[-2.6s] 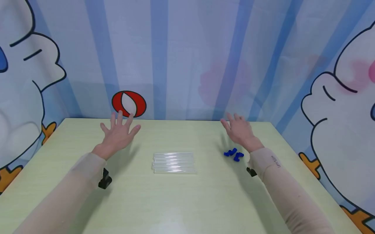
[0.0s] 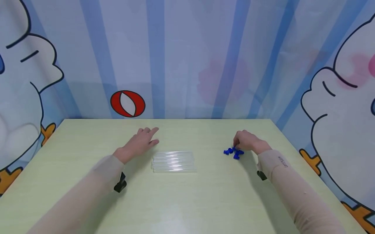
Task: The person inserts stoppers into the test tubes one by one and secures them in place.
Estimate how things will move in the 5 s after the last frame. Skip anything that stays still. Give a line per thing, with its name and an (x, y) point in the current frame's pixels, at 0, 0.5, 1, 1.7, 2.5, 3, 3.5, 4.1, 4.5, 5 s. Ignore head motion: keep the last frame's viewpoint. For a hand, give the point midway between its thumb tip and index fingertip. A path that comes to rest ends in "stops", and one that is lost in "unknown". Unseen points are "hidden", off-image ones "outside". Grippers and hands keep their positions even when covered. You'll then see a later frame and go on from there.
clear test tube: (173, 153) (173, 153) (173, 152) (171, 148) (168, 137) (168, 136) (168, 136) (169, 135) stops
blue stopper: (234, 148) (234, 148) (234, 148) (234, 148) (223, 134) (212, 133) (208, 134) (203, 132) (200, 133) (196, 132)
left hand: (160, 134) (169, 145) (172, 148) (172, 144) (170, 138) (170, 137) stops
right hand: (230, 144) (231, 145) (231, 146) (231, 145) (220, 135) (211, 132) (206, 133) (202, 133) (199, 133) (195, 133)

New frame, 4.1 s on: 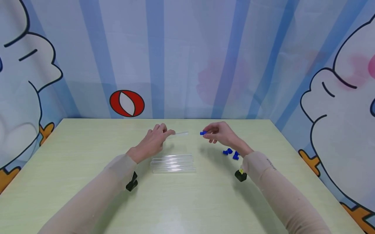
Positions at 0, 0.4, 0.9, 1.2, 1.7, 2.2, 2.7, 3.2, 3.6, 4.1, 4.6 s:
blue stopper: (203, 133) (199, 133) (196, 132) (194, 133) (193, 134) (193, 133) (192, 133) (193, 131) (194, 132) (195, 129) (190, 125)
left hand: (171, 136) (172, 136) (172, 136) (173, 137) (174, 137) (174, 136) (174, 135) (177, 134) (179, 136) (181, 135) (177, 134)
right hand: (202, 133) (199, 133) (195, 133) (194, 133) (192, 134) (192, 134) (191, 133) (194, 130) (196, 131) (196, 129) (198, 125)

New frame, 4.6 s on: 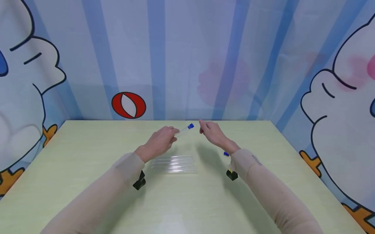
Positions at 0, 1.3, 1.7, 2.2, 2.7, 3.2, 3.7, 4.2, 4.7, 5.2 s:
clear test tube: (174, 134) (142, 134) (130, 137) (122, 143) (119, 148) stops
blue stopper: (191, 126) (152, 120) (138, 125) (129, 129) (126, 133) stops
left hand: (178, 136) (147, 136) (137, 138) (130, 141) (127, 143) (128, 143) (130, 139) (145, 139) (160, 143) (172, 152)
right hand: (199, 126) (218, 128) (221, 130) (225, 142) (227, 148) stops

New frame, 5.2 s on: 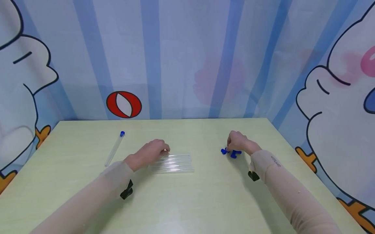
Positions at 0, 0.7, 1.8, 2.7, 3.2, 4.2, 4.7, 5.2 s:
clear test tube: (171, 156) (170, 154) (169, 143) (171, 142) (172, 141) (172, 140) (174, 142) (174, 143)
blue stopper: (227, 150) (227, 149) (216, 137) (200, 138) (195, 138) (191, 138) stops
left hand: (169, 151) (171, 150) (171, 142) (174, 142) (175, 141) (175, 141) (179, 141) (179, 142)
right hand: (223, 147) (223, 147) (213, 135) (199, 138) (194, 137) stops

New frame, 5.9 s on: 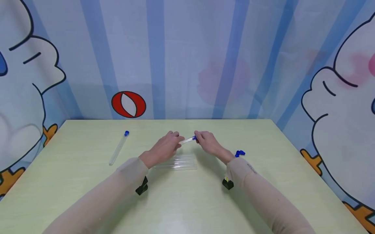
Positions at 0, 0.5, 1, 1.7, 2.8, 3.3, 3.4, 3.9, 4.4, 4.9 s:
clear test tube: (177, 144) (175, 143) (160, 138) (141, 137) (125, 146) (124, 147) stops
blue stopper: (195, 138) (192, 136) (173, 129) (151, 125) (132, 130) (131, 132) stops
left hand: (183, 142) (182, 140) (167, 135) (148, 131) (134, 136) (134, 136) (133, 137) (134, 138) (151, 139) (174, 153)
right hand: (195, 136) (194, 134) (205, 134) (219, 142) (224, 151) stops

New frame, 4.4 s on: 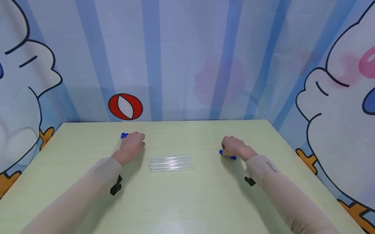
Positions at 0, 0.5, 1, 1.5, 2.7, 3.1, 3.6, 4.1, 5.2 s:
clear test tube: (172, 158) (172, 158) (172, 158) (171, 149) (172, 144) (172, 144) (171, 144) (172, 142) (172, 141)
blue stopper: (221, 152) (221, 152) (220, 150) (218, 141) (195, 137) (192, 138) (190, 138) stops
left hand: (148, 141) (171, 154) (174, 155) (175, 146) (174, 142) stops
right hand: (221, 150) (221, 150) (219, 148) (215, 141) (195, 136) (191, 137) (190, 137) (190, 136) (191, 134)

